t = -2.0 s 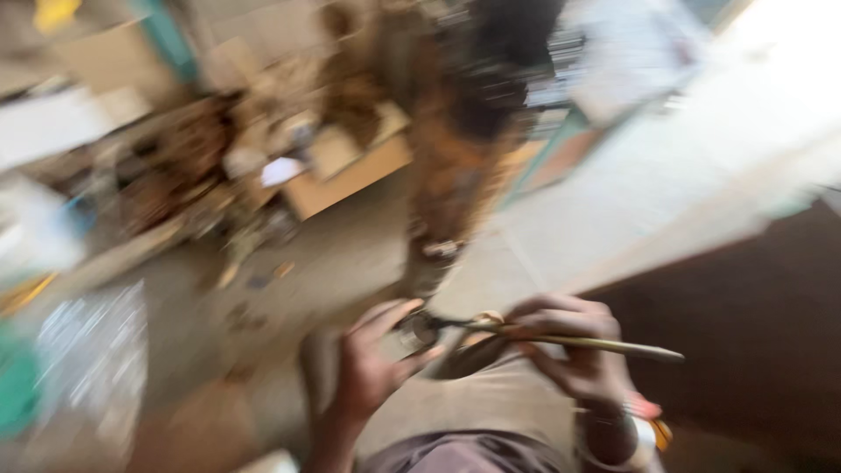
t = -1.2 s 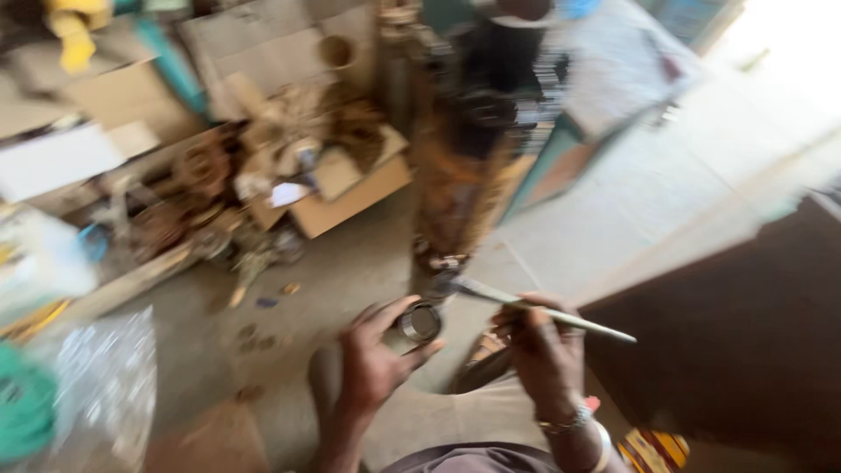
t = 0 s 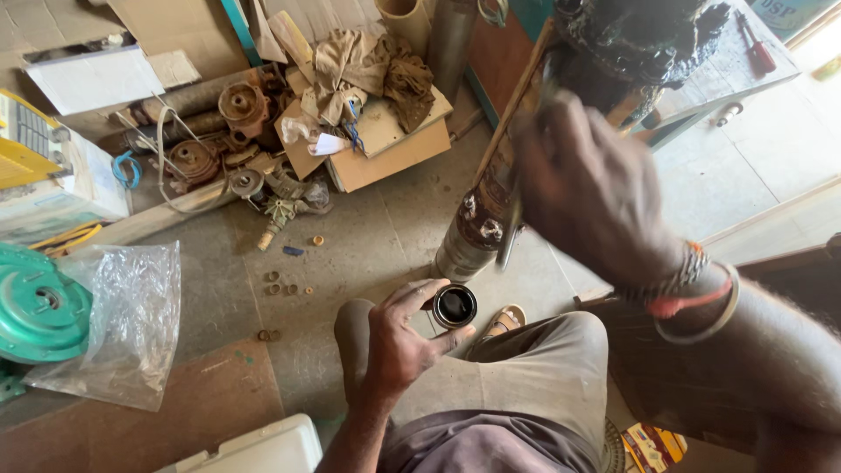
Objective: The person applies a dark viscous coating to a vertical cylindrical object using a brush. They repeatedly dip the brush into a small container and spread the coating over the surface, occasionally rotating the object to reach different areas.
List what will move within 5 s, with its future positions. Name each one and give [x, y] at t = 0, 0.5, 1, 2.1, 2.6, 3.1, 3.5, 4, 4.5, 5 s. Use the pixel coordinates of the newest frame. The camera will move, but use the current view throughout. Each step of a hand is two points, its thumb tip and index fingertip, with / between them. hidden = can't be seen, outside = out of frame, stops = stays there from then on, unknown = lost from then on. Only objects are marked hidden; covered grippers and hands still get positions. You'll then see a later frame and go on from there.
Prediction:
long green-handled paintbrush: [528, 151] hidden hidden hidden [516, 159] [492, 139] [506, 166] [527, 157] [496, 142] hidden
left hand: [471, 327]/[445, 280] [472, 325]/[449, 280] [476, 327]/[451, 280] [476, 326]/[450, 277] [469, 328]/[444, 281] [463, 331]/[437, 286] [457, 333]/[429, 289] [461, 331]/[437, 287] stops
right hand: [522, 142]/[530, 116] [590, 56]/[583, 40] [586, 72]/[583, 61] [594, 110]/[596, 100] [506, 152]/[526, 135] [492, 136]/[508, 125] [512, 155]/[519, 152] [519, 156]/[520, 144] [502, 143]/[505, 121] [580, 68]/[573, 61]

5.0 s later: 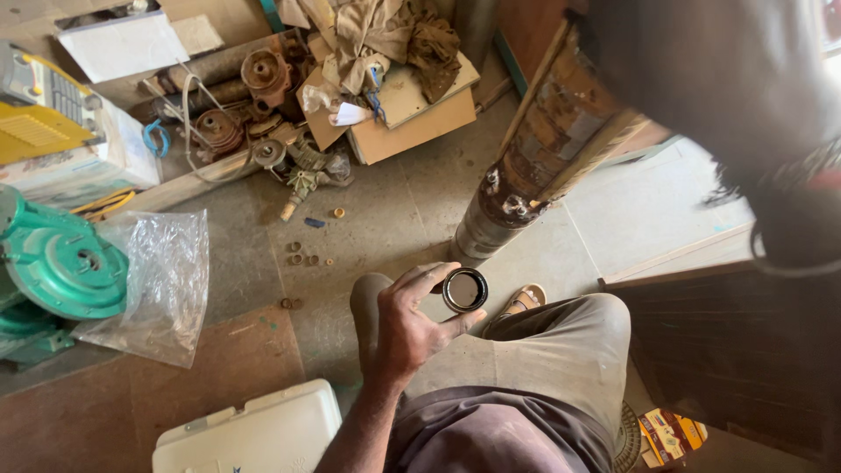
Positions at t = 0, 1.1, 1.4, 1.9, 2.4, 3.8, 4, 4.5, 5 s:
long green-handled paintbrush: hidden hidden hidden outside outside [798, 169] [804, 176] [790, 188] [787, 160]
small red tin of black paint: [464, 290] [460, 293] [466, 293] [471, 298] [526, 307] [533, 315] [533, 315] [533, 314] [543, 318]
left hand: [479, 311]/[455, 264] [476, 314]/[451, 267] [480, 313]/[457, 266] [487, 317]/[462, 269] [543, 332]/[519, 280] [549, 340]/[526, 290] [549, 339]/[526, 289] [550, 339]/[526, 288] [562, 341]/[535, 291]
right hand: [620, 26]/[612, 18] [696, 95]/[674, 78] [705, 99]/[668, 72] [822, 116]/[823, 81] outside/[836, 113] [805, 141]/[768, 135] [812, 156]/[772, 145] [806, 165]/[761, 154] [818, 139]/[785, 117]

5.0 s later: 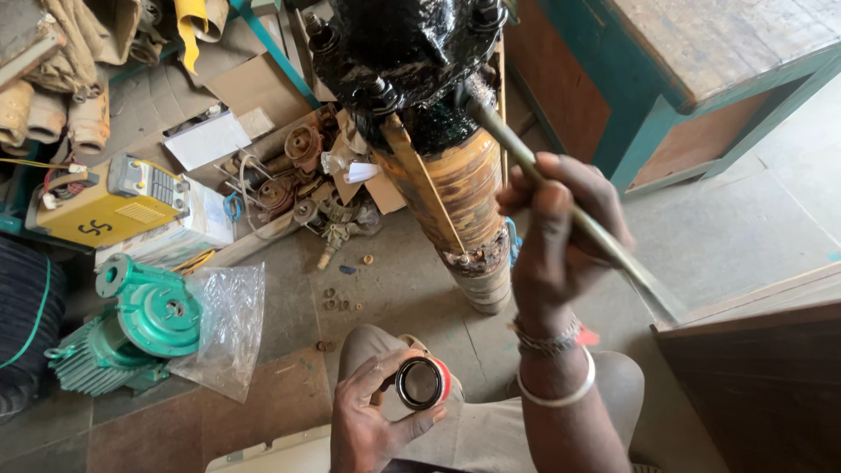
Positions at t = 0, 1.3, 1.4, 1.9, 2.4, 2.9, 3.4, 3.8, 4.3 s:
long green-handled paintbrush: [568, 210] [604, 180] [609, 190] [611, 188] [611, 196] [578, 202] [566, 211] [575, 206] [616, 206]
small red tin of black paint: [422, 382] [401, 401] [404, 398] [402, 405] [403, 418] [395, 404] [387, 407] [383, 395] [383, 382]
left hand: [444, 409]/[415, 352] [419, 427]/[397, 371] [421, 428]/[399, 371] [417, 437]/[396, 379] [419, 448]/[402, 389] [412, 434]/[395, 376] [403, 434]/[383, 378] [397, 423]/[379, 368] [400, 408]/[382, 353]
right hand: [581, 186]/[565, 160] [550, 134]/[539, 130] [535, 149]/[542, 132] [559, 150]/[561, 127] [570, 156]/[564, 137] [542, 172]/[547, 147] [528, 176]/[535, 158] [531, 168]/[538, 151] [557, 159]/[556, 151]

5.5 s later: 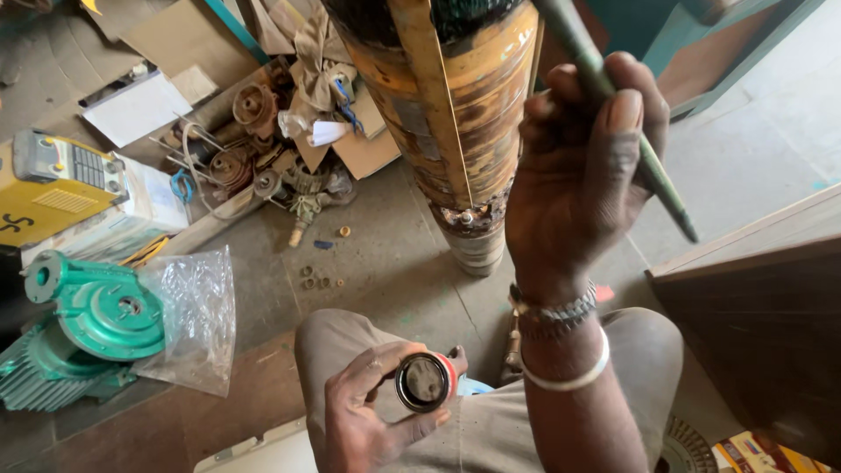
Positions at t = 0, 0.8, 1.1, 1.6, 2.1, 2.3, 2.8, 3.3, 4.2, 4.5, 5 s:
long green-handled paintbrush: [611, 99] [526, 102] [532, 108] [568, 70] [570, 53] [577, 45] [623, 77] [750, 108] outside outside outside
small red tin of black paint: [426, 381] [412, 364] [413, 369] [409, 374] [407, 382] [408, 383] [413, 384] [412, 384] [378, 380] [375, 384] [374, 386]
left hand: [445, 412]/[419, 351] [435, 394]/[407, 334] [435, 398]/[407, 338] [430, 402]/[398, 342] [431, 409]/[398, 345] [432, 412]/[400, 347] [435, 415]/[403, 353] [435, 413]/[399, 354] [403, 413]/[368, 351] [401, 415]/[366, 351] [400, 418]/[362, 355]
right hand: [646, 112]/[626, 75] [581, 135]/[553, 121] [578, 136]/[551, 110] [617, 89]/[591, 70] [612, 63]/[585, 49] [617, 55]/[593, 45] [650, 80]/[603, 52] [670, 79]/[629, 68] outside outside outside

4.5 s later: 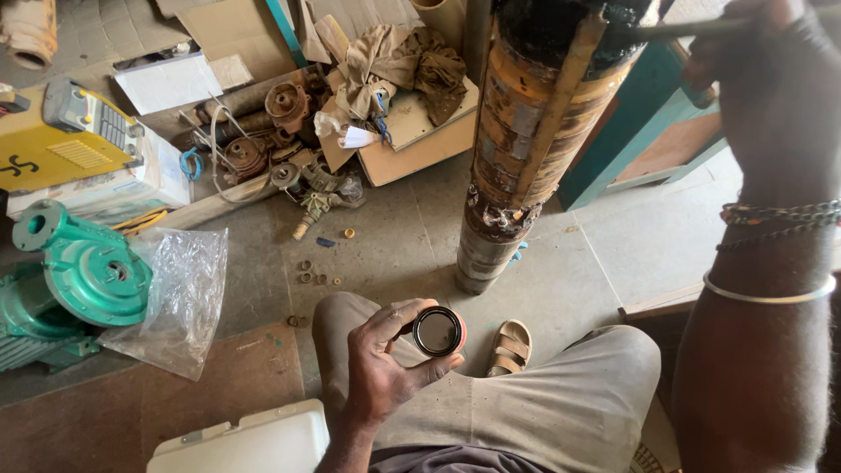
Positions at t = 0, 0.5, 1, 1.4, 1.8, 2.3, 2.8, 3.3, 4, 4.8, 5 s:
long green-handled paintbrush: [756, 24] [752, 56] [744, 124] [755, 170] [563, 334] [576, 328] [605, 321] [604, 318] [615, 316] [614, 323] [606, 316]
small red tin of black paint: [439, 331] [440, 332] [437, 335] [452, 328] [478, 315] [527, 310] [563, 301] [568, 298] [575, 295] [575, 299] [568, 295]
rusty yellow cylindrical pump with black top: [536, 125] [536, 125] [536, 125] [536, 125] [536, 125] [536, 125] [540, 137] [550, 134] [550, 130] [493, 133] [489, 139]
left hand: [459, 359]/[434, 304] [460, 360]/[433, 305] [455, 361]/[430, 306] [471, 355]/[447, 301] [493, 337]/[472, 288] [548, 334]/[521, 278] [593, 117]/[459, 42] [598, 94]/outside [577, 99]/outside [475, 98]/[470, 6] [450, 85]/[483, 2]
right hand: [761, 37]/[718, 47] [781, 58]/[746, 54] [772, 106]/[742, 101] [734, 179]/[730, 167] [516, 342]/[553, 327] [501, 326]/[570, 330] [540, 310]/[598, 320] [543, 303]/[600, 312] [552, 305]/[611, 314] [552, 305]/[612, 313] [546, 299]/[606, 309]

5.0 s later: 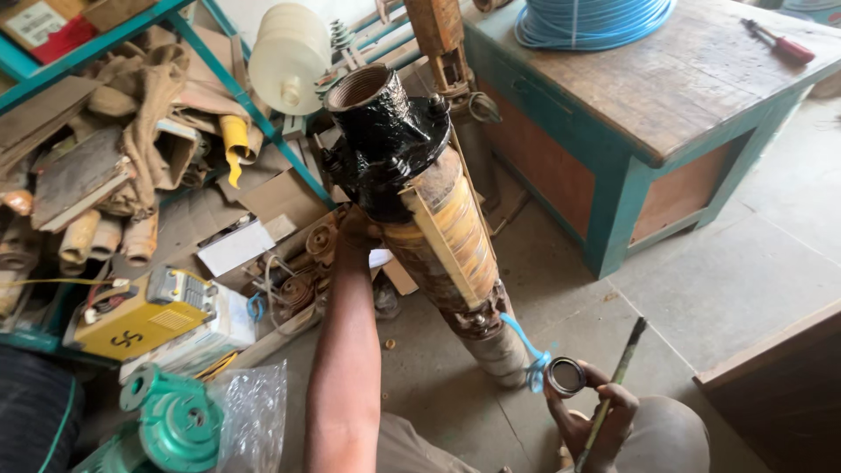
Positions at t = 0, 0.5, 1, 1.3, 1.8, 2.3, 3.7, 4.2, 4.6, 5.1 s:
long green-handled paintbrush: [610, 394] [614, 383] [612, 386] [612, 391] [612, 397] [606, 393] [611, 395] [555, 401] [527, 401] [556, 394]
small red tin of black paint: [565, 377] [565, 373] [563, 375] [564, 375] [567, 379] [562, 375] [565, 378] [504, 395] [482, 399] [471, 402]
left hand: [384, 223]/[405, 157] [372, 159]/[411, 121] [357, 163]/[409, 147] [352, 174]/[413, 154] [357, 170]/[411, 154] [354, 172]/[409, 155] [357, 198]/[371, 175] [489, 441]/[469, 374] [495, 425]/[466, 376] [485, 422]/[460, 379]
right hand: [547, 385]/[605, 386] [545, 381]/[602, 380] [544, 383]/[600, 383] [545, 383]/[602, 382] [546, 385]/[602, 383] [543, 383]/[597, 380] [546, 384]/[601, 382] [495, 414]/[542, 393] [474, 420]/[514, 391] [546, 412]/[552, 377]

